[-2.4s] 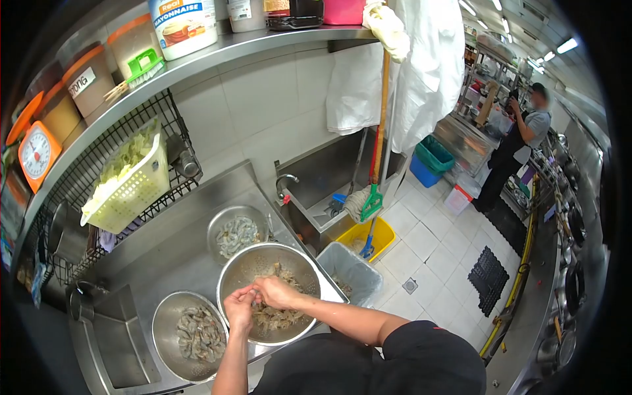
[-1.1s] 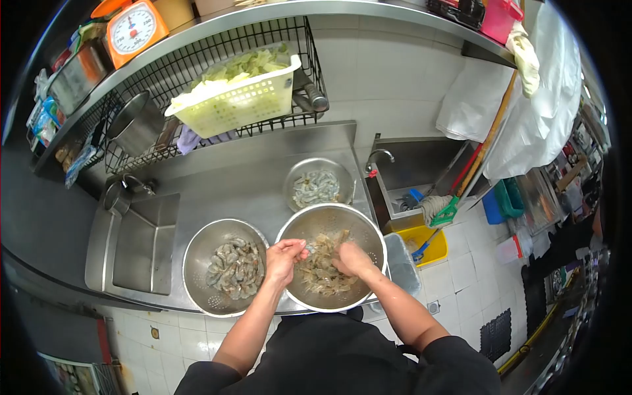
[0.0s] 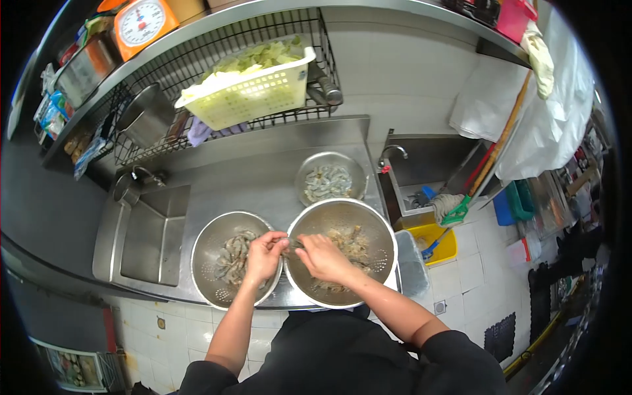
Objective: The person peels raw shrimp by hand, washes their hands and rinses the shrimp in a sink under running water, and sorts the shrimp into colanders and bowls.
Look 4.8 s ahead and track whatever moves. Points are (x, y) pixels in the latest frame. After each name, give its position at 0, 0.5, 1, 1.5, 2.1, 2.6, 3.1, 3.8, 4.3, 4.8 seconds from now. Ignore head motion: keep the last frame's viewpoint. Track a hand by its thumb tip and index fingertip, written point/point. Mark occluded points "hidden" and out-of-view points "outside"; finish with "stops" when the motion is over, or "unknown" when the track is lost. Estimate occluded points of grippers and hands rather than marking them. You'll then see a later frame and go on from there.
raw grey shrimp: (290, 244) (315, 244) (322, 239) (325, 243) (322, 252) (325, 243) hidden hidden hidden hidden
raw grey shrimp: hidden hidden hidden hidden hidden hidden hidden (291, 243) (321, 244) (325, 235)
left hand: (286, 239)/(287, 234) (311, 224)/(315, 231) (319, 228)/(325, 222) (323, 242)/(327, 233) (325, 240)/(326, 236) (321, 239)/(320, 235) (257, 216)/(253, 214) (294, 240)/(290, 236) (322, 229)/(325, 233) (320, 226)/(327, 222)
right hand: (302, 247)/(305, 239) (325, 253)/(330, 250) (321, 244)/(325, 239) (336, 236)/(332, 235) (333, 245)/(333, 244) (338, 242)/(337, 241) (337, 261)/(339, 259) (305, 245)/(306, 234) (326, 249)/(330, 243) (327, 248)/(331, 239)

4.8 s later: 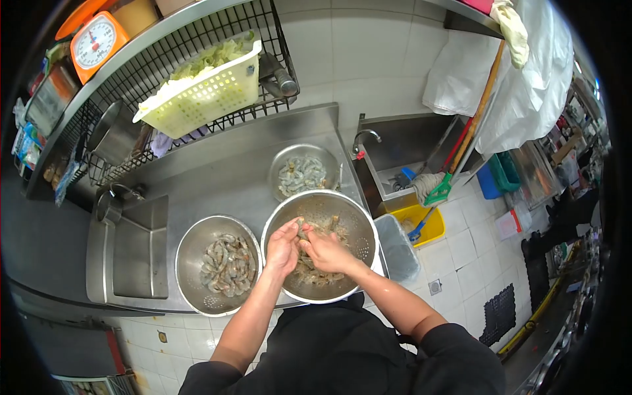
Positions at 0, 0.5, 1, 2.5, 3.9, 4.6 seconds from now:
left hand: (294, 221)/(301, 216) (292, 228)/(293, 221) (306, 234)/(308, 230) (215, 239)/(216, 232) (293, 218)/(293, 225) (289, 219)/(295, 213)
right hand: (304, 243)/(308, 233) (308, 253)/(315, 250) (313, 231)/(311, 232) (326, 243)/(329, 241) (294, 250)/(299, 240) (296, 235)/(299, 228)

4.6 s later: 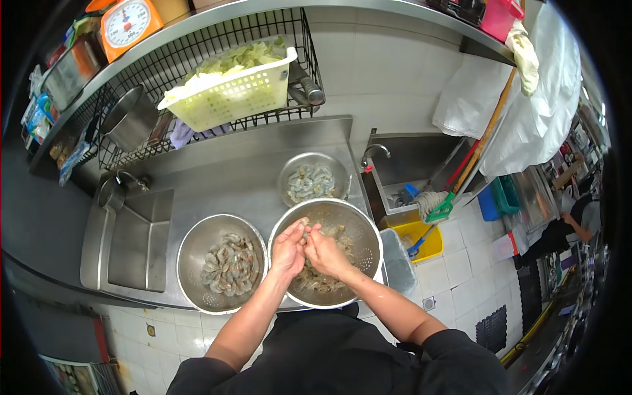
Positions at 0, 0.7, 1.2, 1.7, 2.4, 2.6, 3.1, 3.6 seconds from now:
raw grey shrimp: hidden hidden hidden hidden hidden hidden (271, 239) (306, 243)
left hand: (301, 224)/(307, 218) (306, 235)/(309, 225) (305, 231)/(307, 228) (300, 230)/(300, 227) (229, 247)/(233, 244) (228, 255)/(230, 247) (276, 235)/(273, 231) (304, 222)/(310, 233)
right hand: (305, 240)/(309, 233) (322, 235)/(321, 233) (312, 239)/(313, 237) (313, 234)/(314, 233) (334, 256)/(331, 251) (320, 258)/(319, 255) (285, 246)/(285, 232) (309, 249)/(314, 246)

